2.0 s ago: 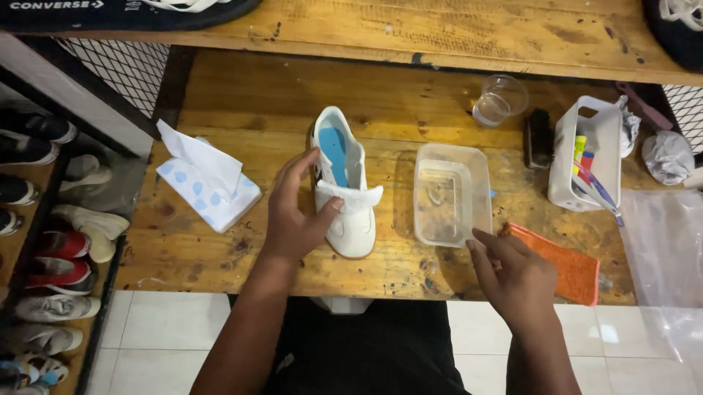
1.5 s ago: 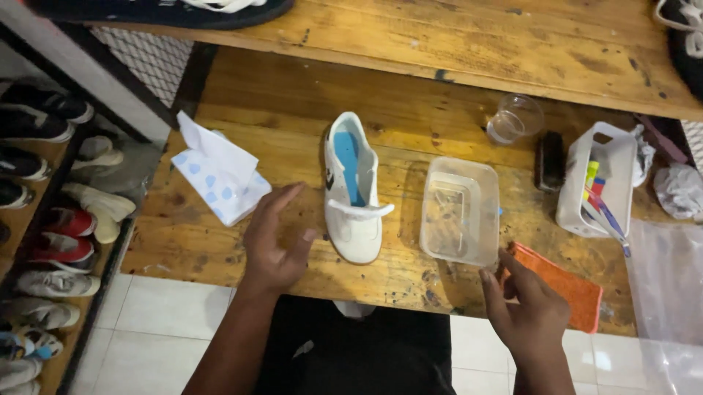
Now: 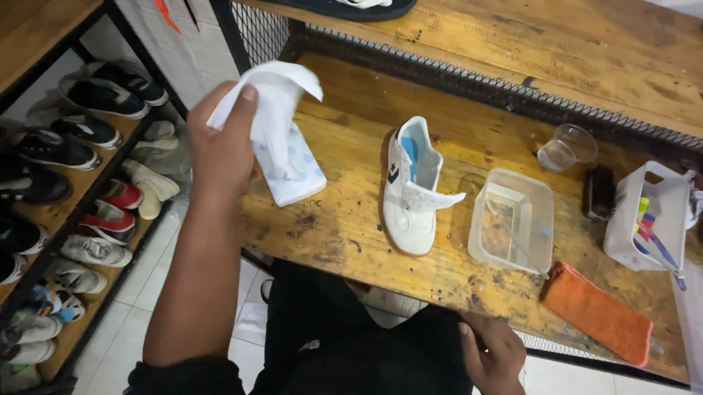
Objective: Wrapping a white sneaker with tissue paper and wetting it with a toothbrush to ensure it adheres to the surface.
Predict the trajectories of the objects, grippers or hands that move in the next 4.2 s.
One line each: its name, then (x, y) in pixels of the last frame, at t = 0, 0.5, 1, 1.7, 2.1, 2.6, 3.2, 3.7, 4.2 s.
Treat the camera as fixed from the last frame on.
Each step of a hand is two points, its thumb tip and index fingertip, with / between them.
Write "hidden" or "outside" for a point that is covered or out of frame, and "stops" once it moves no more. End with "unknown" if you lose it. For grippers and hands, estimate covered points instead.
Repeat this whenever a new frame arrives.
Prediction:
white tissue sheet: (270, 105) (371, 280) (403, 316) (429, 313) (441, 320) (446, 327) (441, 317) (442, 321) (447, 322)
left hand: (249, 90)/(254, 107) (346, 252)/(355, 247) (386, 280)/(390, 294) (389, 314)/(387, 269) (424, 351)/(426, 316) (431, 346)/(434, 339) (428, 355)/(430, 332) (433, 343)/(433, 340) (423, 328)/(423, 333)
right hand: (464, 324)/(464, 316) (463, 340)/(460, 306) (442, 340)/(462, 308) (479, 349)/(489, 336) (478, 359)/(486, 341) (475, 356)/(482, 340) (469, 345)/(474, 336) (470, 347)/(474, 337) (472, 342)/(478, 310)

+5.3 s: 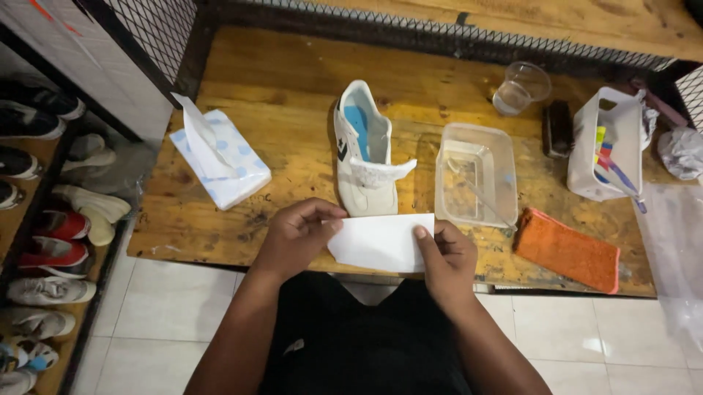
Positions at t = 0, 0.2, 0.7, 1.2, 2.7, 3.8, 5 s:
white tissue sheet: (380, 242) (378, 241) (370, 222) (369, 220) (370, 217) (366, 219) (374, 220)
left hand: (338, 220)/(342, 213) (343, 224)/(344, 214) (336, 195)/(340, 194) (333, 193)/(337, 190) (325, 192)/(325, 185) (336, 193)/(333, 186) (376, 256)/(352, 204)
right hand: (421, 227)/(418, 235) (422, 221)/(417, 230) (406, 224)/(433, 193) (407, 223)/(399, 206) (413, 217)/(399, 198) (409, 216)/(395, 196) (379, 247)/(404, 202)

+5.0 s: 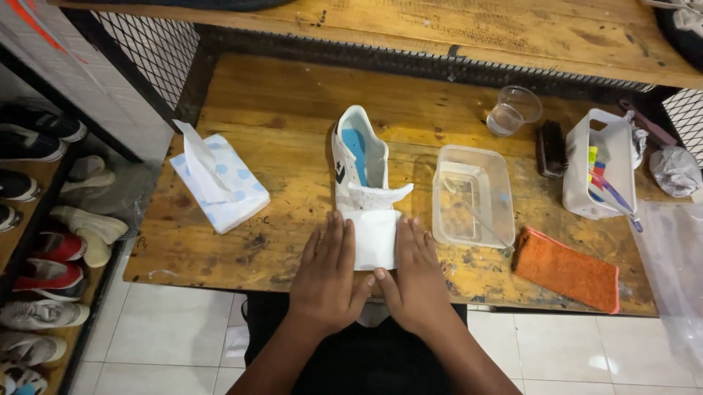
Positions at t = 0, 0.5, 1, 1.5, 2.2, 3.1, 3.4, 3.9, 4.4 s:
clear toothbrush: (475, 214) (475, 214) (475, 214) (469, 203) (487, 192) (390, 230) (389, 229) (378, 228) (361, 225)
left hand: (375, 276)/(350, 223) (374, 272)/(353, 216) (378, 271)/(352, 215) (337, 249)/(333, 218) (343, 256)/(337, 221) (343, 254)/(335, 222) (344, 252)/(336, 222) stops
right hand: (378, 267)/(402, 221) (368, 271)/(403, 213) (383, 285)/(401, 230) (481, 225)/(486, 207) (510, 213)/(504, 201) (434, 263)/(419, 244) (433, 262)/(419, 249) (417, 257)/(402, 245) (401, 251)/(386, 241)

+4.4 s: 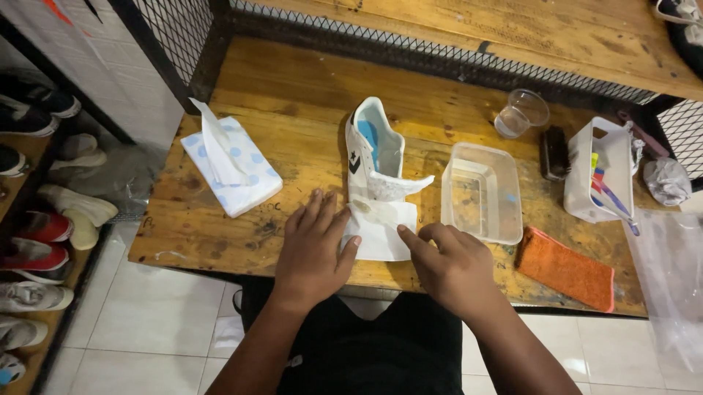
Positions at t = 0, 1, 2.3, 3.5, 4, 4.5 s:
white tissue sheet: (381, 230) (377, 225) (381, 230) (401, 230) (397, 230) (387, 238)
clear toothbrush: (378, 216) (354, 214) (423, 235) (492, 212) (451, 215) (425, 221)
left hand: (360, 238)/(348, 212) (354, 235)/(345, 217) (371, 117)/(357, 137) (361, 112)/(359, 123) (347, 110)/(351, 121) (352, 111)/(353, 127)
right hand: (416, 244)/(402, 233) (394, 243)/(380, 234) (436, 264)/(437, 247) (512, 243)/(510, 233) (472, 257)/(468, 242) (451, 263)/(449, 245)

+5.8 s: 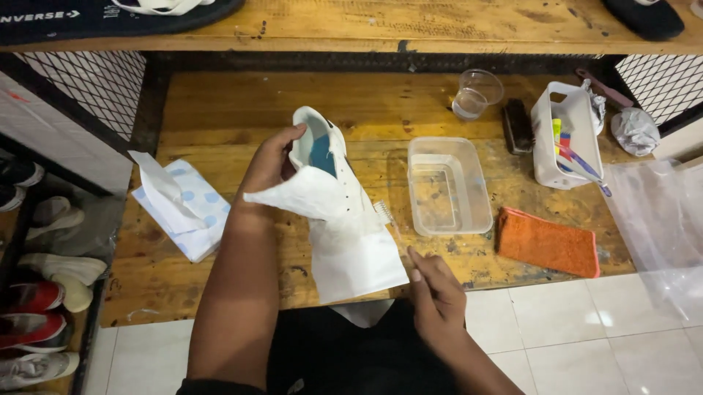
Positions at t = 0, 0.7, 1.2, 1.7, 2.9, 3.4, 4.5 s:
white sneaker: (335, 187) (333, 187) (339, 182) (341, 181) (339, 178) (345, 177) (346, 161)
white tissue sheet: (356, 259) (352, 255) (360, 250) (363, 249) (364, 242) (372, 241) (389, 214)
clear toothbrush: (391, 225) (391, 239) (457, 200) (421, 236) (406, 252) (452, 207) (417, 228)
right hand: (416, 274)/(413, 249) (419, 281)/(416, 261) (484, 233)/(482, 219) (464, 267)/(460, 253) (451, 276)/(441, 267) (480, 234)/(477, 225) (452, 261)/(451, 255)

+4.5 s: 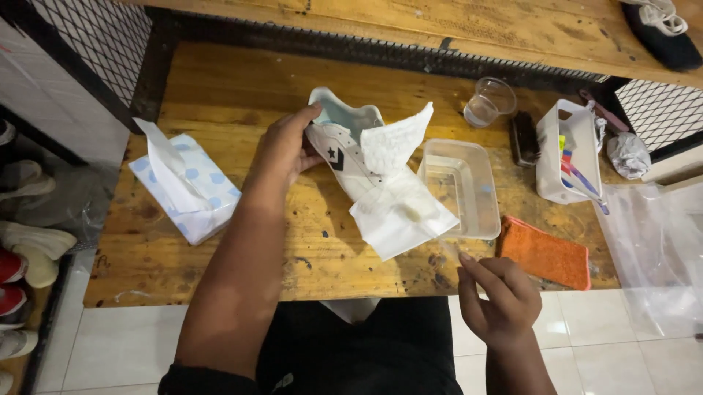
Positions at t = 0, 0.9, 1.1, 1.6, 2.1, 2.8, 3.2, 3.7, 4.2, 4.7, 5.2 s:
white sneaker: (362, 156) (367, 154) (368, 153) (368, 154) (369, 152) (367, 151) (369, 145) (373, 143) stops
white tissue sheet: (401, 213) (413, 204) (418, 199) (417, 197) (414, 198) (413, 199) (416, 188) (425, 182) (428, 188) stops
clear toothbrush: (432, 230) (414, 239) (407, 234) (404, 226) (392, 229) (415, 233) (473, 207) (499, 197) (422, 189) (407, 208) (401, 210)
right hand: (465, 266)/(465, 260) (442, 267)/(443, 261) (442, 264)/(435, 258) (437, 254)/(435, 250) (434, 254)/(424, 250) (439, 261)/(444, 257) (495, 237)/(494, 227) (534, 239)/(527, 233) (462, 222)/(451, 214) (457, 228)/(440, 226) (452, 229)/(435, 227)

